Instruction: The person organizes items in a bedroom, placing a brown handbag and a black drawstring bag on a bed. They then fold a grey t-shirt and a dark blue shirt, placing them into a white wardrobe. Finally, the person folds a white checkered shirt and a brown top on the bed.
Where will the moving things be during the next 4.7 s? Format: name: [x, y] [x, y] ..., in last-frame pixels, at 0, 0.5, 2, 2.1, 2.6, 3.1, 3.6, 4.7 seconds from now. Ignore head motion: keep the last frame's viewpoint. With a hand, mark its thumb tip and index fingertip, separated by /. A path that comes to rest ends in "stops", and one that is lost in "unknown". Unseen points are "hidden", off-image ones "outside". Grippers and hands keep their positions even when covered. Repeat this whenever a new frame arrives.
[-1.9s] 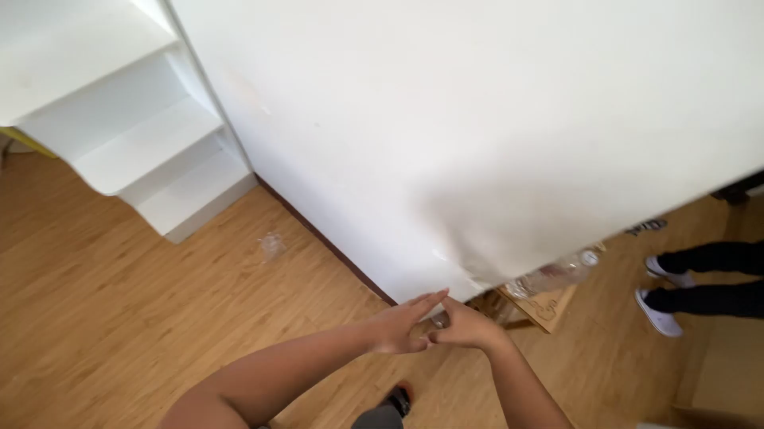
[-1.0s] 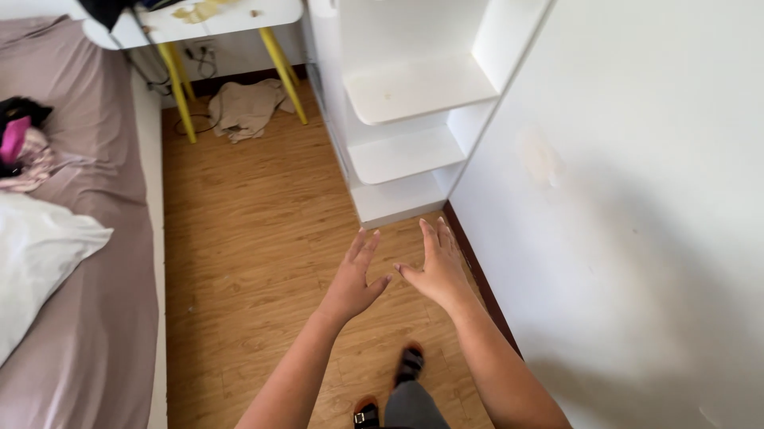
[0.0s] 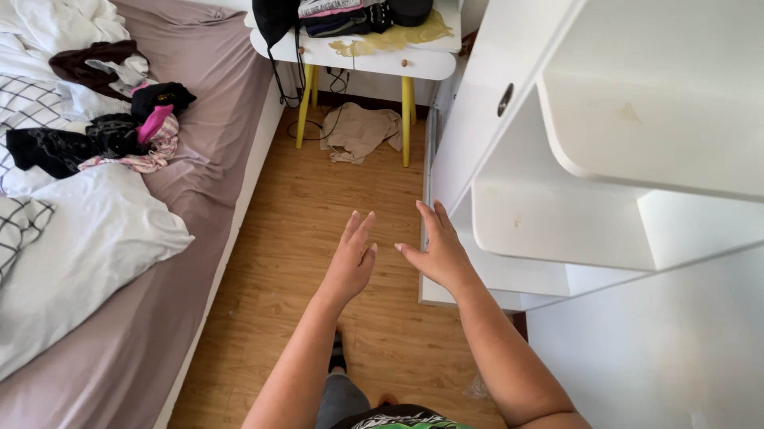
brown embroidered handbag: hidden [491, 35] [491, 35] [491, 35] [491, 35] [491, 35] [507, 46] [535, 4]
left hand: [373, 248]/[371, 214] [325, 128]/[326, 97] [414, 10]/outside [425, 12]/outside [475, 31]/[484, 20] [486, 60]/[488, 49] [482, 63]/[491, 52] [496, 35]/[496, 44]
right hand: [396, 246]/[420, 202] [345, 129]/[374, 104] [438, 9]/[462, 9] [448, 7]/[473, 10] [483, 45]/[504, 53] [499, 48]/[507, 77] [489, 56]/[504, 82] [530, 29]/[537, 31]

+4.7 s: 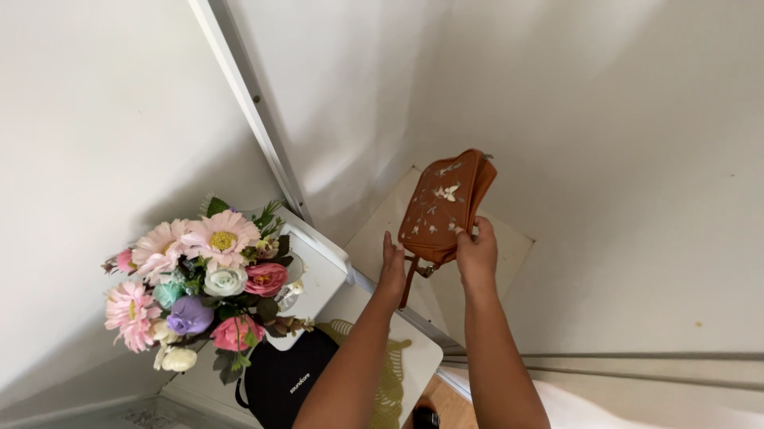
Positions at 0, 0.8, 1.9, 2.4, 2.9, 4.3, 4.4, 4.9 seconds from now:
brown embroidered handbag: [446, 205] [448, 230] outside outside hidden outside outside outside
left hand: [401, 244]/[387, 232] [412, 327]/[427, 327] outside outside unknown
right hand: [459, 227]/[463, 219] [476, 262]/[478, 244] outside/[395, 427] outside outside outside outside outside

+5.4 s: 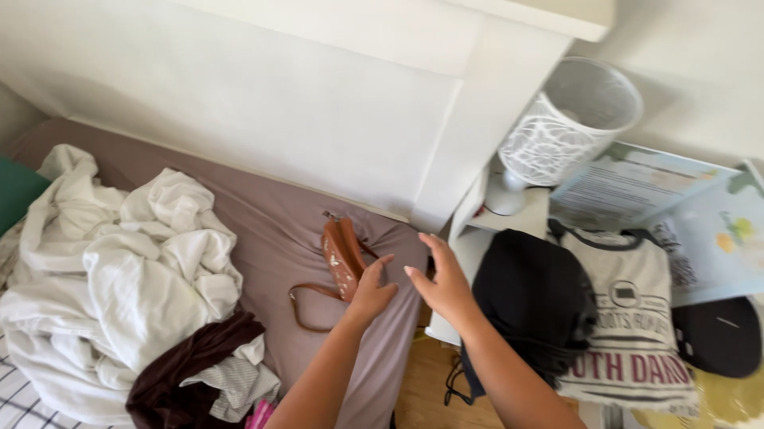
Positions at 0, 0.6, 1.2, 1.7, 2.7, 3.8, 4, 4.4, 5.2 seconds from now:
black drawstring bag: [531, 304] [531, 304] [531, 304] [515, 284] [318, 250] [292, 262] stops
folded clothes stack with grey printed t-shirt on top: [621, 316] [621, 316] [621, 316] [621, 316] [621, 316] [621, 316] [621, 316] [590, 310] [584, 304]
left hand: [392, 285]/[388, 254] [506, 325]/[498, 292] [568, 335]/[546, 280] [500, 330]/[479, 276] [321, 297]/[307, 254] [389, 306]/[359, 260] [461, 336]/[441, 283] [556, 352]/[517, 309] [538, 324]/[519, 333]
right hand: [408, 268]/[423, 234] [624, 326]/[637, 310] [570, 301]/[582, 278] [520, 272]/[530, 256] [305, 246]/[309, 226] [404, 276]/[425, 240] [522, 299]/[555, 270] [633, 335]/[674, 324] [618, 329]/[612, 329]

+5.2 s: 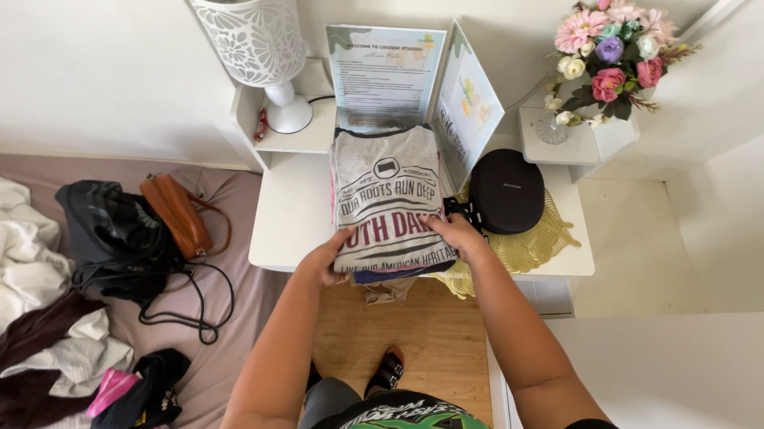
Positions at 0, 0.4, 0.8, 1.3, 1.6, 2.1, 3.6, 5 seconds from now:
folded clothes stack with grey printed t-shirt on top: [389, 200] [392, 193] [389, 188] [383, 187] [377, 187] [353, 201] [632, 266] [704, 219]
left hand: [353, 228]/[353, 243] [359, 224]/[369, 226] [343, 220]/[365, 216] [345, 244]/[379, 227] [348, 217]/[354, 208] [318, 243]/[321, 231] [547, 255]/[554, 250] [643, 209]/[623, 197]
right hand: [422, 214]/[436, 219] [440, 221]/[462, 232] [464, 213]/[421, 215] [426, 230]/[416, 221] [435, 208]/[403, 213] [430, 160]/[387, 150] [716, 299]/[701, 264] [758, 238]/[756, 228]

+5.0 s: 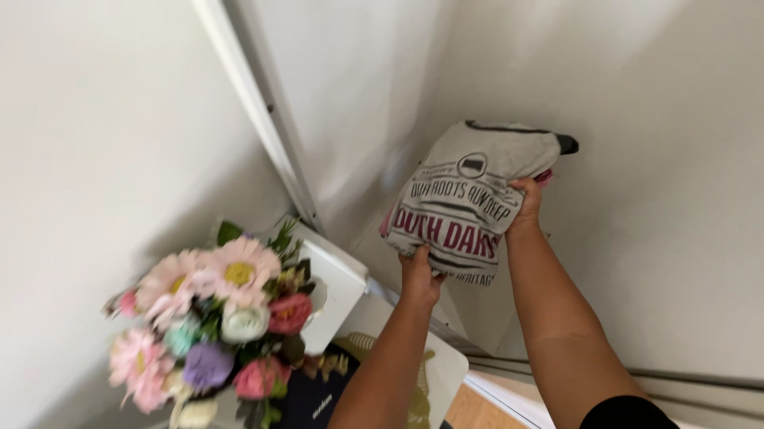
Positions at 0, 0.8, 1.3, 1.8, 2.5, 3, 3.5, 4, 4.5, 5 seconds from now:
folded clothes stack with grey printed t-shirt on top: [472, 200] [462, 186] [448, 198] [443, 192] [400, 174] stops
left hand: [430, 244]/[408, 234] [431, 226]/[409, 225] [432, 233]/[427, 241] [432, 231]/[409, 240] [429, 234]/[405, 240] [380, 297]/[357, 276] outside/[284, 403] outside outside outside
right hand: [515, 181]/[504, 164] [507, 173]/[489, 167] [480, 187]/[481, 188] [480, 196]/[494, 196] [453, 201]/[457, 191] [423, 251]/[423, 233] [356, 353]/[345, 329] outside outside outside

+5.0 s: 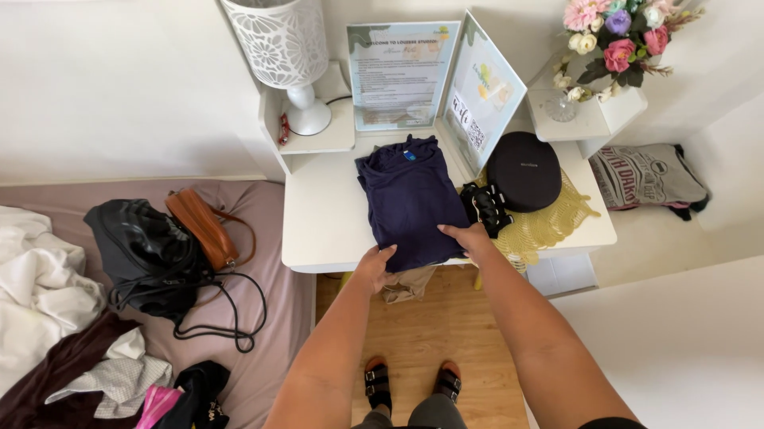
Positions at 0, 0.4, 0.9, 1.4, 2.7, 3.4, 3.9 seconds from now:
folded clothes stack with dark blue shirt on top: [412, 203] [413, 202] [412, 200] [393, 203] [390, 194] [453, 223] [653, 250]
left hand: [396, 245]/[386, 245] [402, 244]/[396, 256] [390, 240]/[388, 244] [386, 236]/[371, 249] [378, 234]/[357, 215] [393, 273]/[389, 244] [538, 265]/[541, 247]
right hand: [440, 226]/[465, 228] [442, 226]/[470, 226] [450, 221]/[456, 237] [422, 235]/[413, 238] [430, 190]/[416, 183] [516, 230]/[495, 201] [696, 268]/[687, 227]

